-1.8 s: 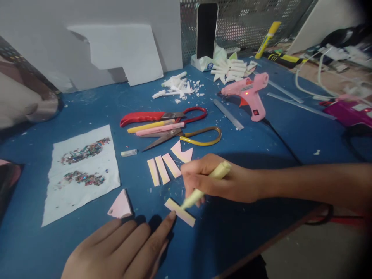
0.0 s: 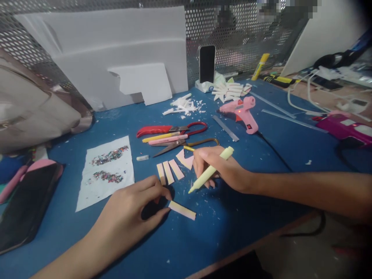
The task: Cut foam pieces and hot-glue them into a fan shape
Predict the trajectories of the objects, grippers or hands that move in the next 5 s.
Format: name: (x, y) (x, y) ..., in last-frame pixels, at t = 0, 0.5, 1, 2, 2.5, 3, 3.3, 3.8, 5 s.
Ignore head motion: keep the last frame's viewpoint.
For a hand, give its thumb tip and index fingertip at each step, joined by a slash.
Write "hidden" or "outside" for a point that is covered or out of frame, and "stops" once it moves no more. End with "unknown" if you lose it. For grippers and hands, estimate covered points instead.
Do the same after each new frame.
pale yellow highlighter: (211, 170) (210, 164) (207, 160) (207, 158) (207, 157) (207, 162) (204, 162) (206, 161) (212, 184)
pink and yellow foam strip: (182, 210) (169, 208) (148, 179) (150, 178) (153, 176) stops
pink foam triangle with a hole: (138, 198) (138, 198) (138, 198) (138, 198) (138, 198) (138, 198) (138, 198) (157, 216) (184, 204)
left hand: (162, 206)/(168, 201) (149, 213)/(149, 208) (141, 189)/(136, 189) (142, 182)/(151, 148) (148, 185)/(151, 147) (137, 202)/(129, 164) (142, 203)/(134, 166) (159, 220)/(158, 185) (166, 200)/(178, 202)
right hand: (197, 152)/(201, 181) (200, 147)/(202, 172) (196, 144)/(200, 169) (197, 144)/(199, 165) (197, 144)/(200, 165) (194, 148)/(201, 172) (193, 148)/(197, 168) (195, 147)/(200, 165) (195, 178)/(207, 191)

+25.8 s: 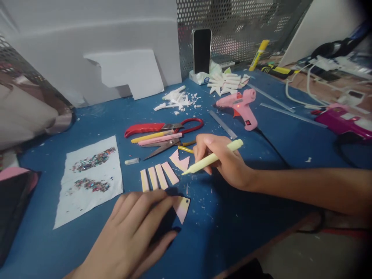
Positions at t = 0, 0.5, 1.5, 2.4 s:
pink foam triangle with a hole: (181, 207) (179, 228) (180, 229) (150, 214)
left hand: (169, 226)/(178, 204) (187, 260)/(163, 232) (172, 238)/(183, 211) (150, 230)/(143, 201)

